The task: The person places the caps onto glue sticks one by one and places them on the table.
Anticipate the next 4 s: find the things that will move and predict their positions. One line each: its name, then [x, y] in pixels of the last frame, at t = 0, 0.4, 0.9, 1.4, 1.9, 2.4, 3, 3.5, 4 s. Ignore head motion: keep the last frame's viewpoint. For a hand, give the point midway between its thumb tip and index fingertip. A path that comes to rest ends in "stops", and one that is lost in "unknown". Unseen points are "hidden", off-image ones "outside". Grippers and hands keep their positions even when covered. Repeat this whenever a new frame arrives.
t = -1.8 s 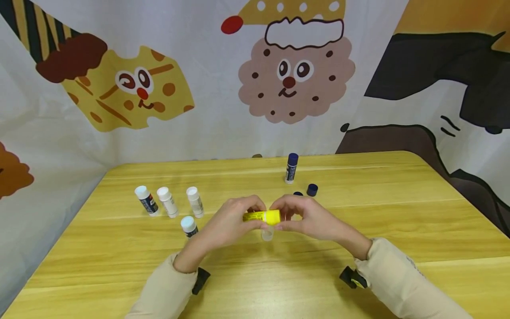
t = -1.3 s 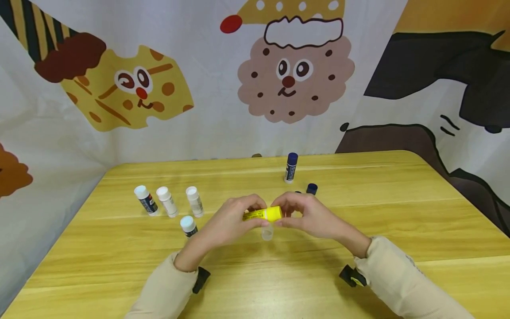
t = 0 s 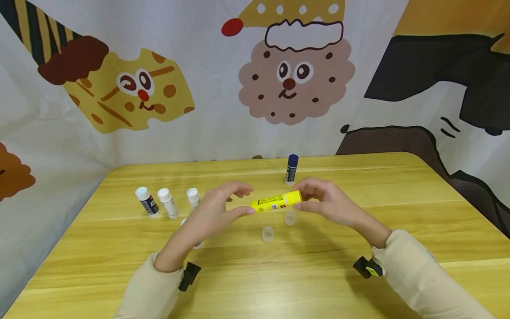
yellow glue stick: [277, 202] [284, 192] [295, 186] [306, 180] [315, 174] [318, 169] [317, 169] [311, 170] [308, 170]
left hand: [255, 202] [243, 198] [224, 193] [203, 191] [187, 193] [176, 199] [172, 210] [175, 215] [178, 220]
right hand: [294, 201] [303, 193] [311, 187] [320, 179] [327, 172] [330, 166] [325, 163] [317, 162] [311, 160]

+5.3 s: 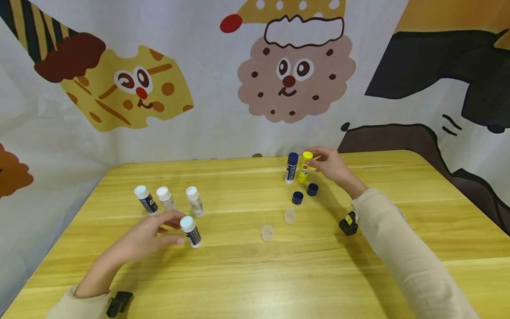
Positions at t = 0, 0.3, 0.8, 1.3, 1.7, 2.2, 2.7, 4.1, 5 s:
navy blue glue stick: [191, 232] [191, 232] [191, 232] [191, 232] [191, 232] [192, 232] [191, 232] [193, 230] [201, 225]
left hand: [188, 230] [189, 229] [191, 231] [193, 231] [194, 232] [194, 230] [194, 230] [195, 229] [210, 221]
right hand: [307, 156] [310, 157] [317, 164] [318, 177] [316, 185] [315, 188] [315, 189] [318, 191] [313, 192]

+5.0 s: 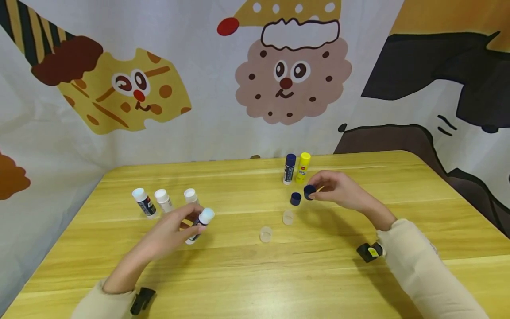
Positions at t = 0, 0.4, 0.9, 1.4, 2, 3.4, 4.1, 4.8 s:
navy blue glue stick: [199, 227] [206, 224] [219, 218] [232, 216] [242, 218] [250, 221] stops
navy blue cap: [309, 191] [304, 193] [293, 198] [284, 203] [274, 213] [273, 217] stops
left hand: [208, 223] [216, 221] [230, 218] [243, 216] [254, 219] [259, 223] stops
right hand: [311, 193] [305, 196] [292, 201] [281, 206] [270, 216] [269, 221] stops

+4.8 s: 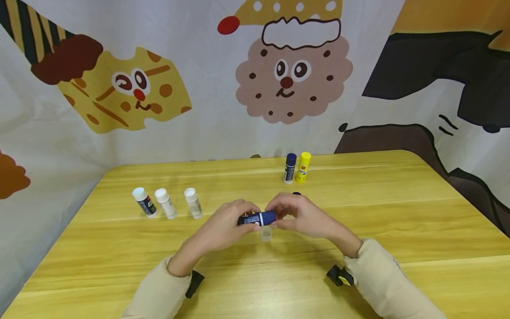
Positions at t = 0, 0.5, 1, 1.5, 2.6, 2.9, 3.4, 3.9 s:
navy blue glue stick: [253, 220] [253, 219] [254, 220] [252, 219] [254, 215] [259, 211] [271, 209] [281, 198]
navy blue cap: [269, 217] [269, 218] [270, 218] [267, 218] [269, 212] [274, 207] [284, 200] [294, 190]
left hand: [261, 222] [261, 222] [261, 222] [260, 222] [260, 217] [256, 213] [247, 209] [237, 209]
right hand: [270, 221] [269, 221] [269, 222] [268, 220] [271, 217] [276, 212] [286, 205] [294, 194]

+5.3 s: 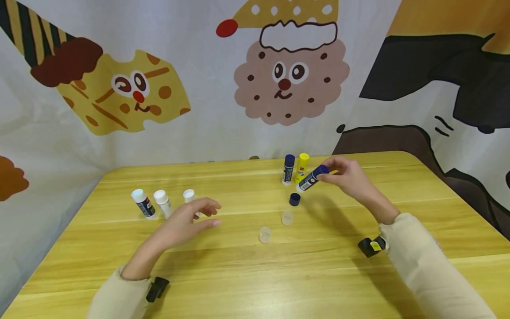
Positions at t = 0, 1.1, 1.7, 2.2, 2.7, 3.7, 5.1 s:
navy blue glue stick: [312, 179] [319, 173] [318, 173] [316, 172] stops
navy blue cap: [322, 171] [326, 164] [324, 165] [321, 162] [319, 160] stops
left hand: [221, 215] [201, 218] [194, 218] [188, 217] [186, 215] [186, 206] [190, 201]
right hand: [320, 174] [326, 165] [324, 164] [321, 162] [319, 160] [318, 158] [317, 175]

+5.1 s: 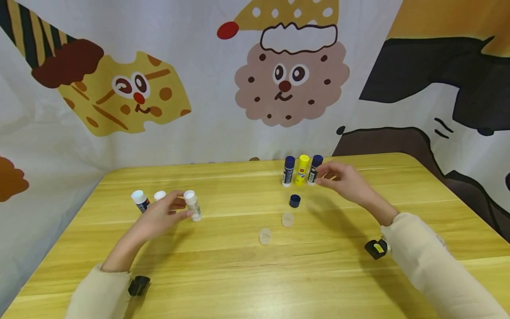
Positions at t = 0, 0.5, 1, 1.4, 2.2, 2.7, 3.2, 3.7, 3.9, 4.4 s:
white glue stick: [193, 206] [193, 205] [192, 205] [192, 206] [197, 208] [206, 213] [213, 218] [217, 218] [219, 218] [224, 218]
clear plastic cap: [265, 237] [265, 237] [265, 237] [265, 237] [264, 236] [264, 237] [265, 237] [264, 230] [266, 224] [268, 215]
left hand: [191, 202] [191, 200] [194, 201] [196, 202] [199, 205] [212, 210] [220, 214] [226, 216] [228, 216] [235, 219]
right hand: [317, 177] [300, 192] [279, 213] [267, 226] [265, 237] [265, 240] [265, 241] [266, 232] [266, 226] [267, 217]

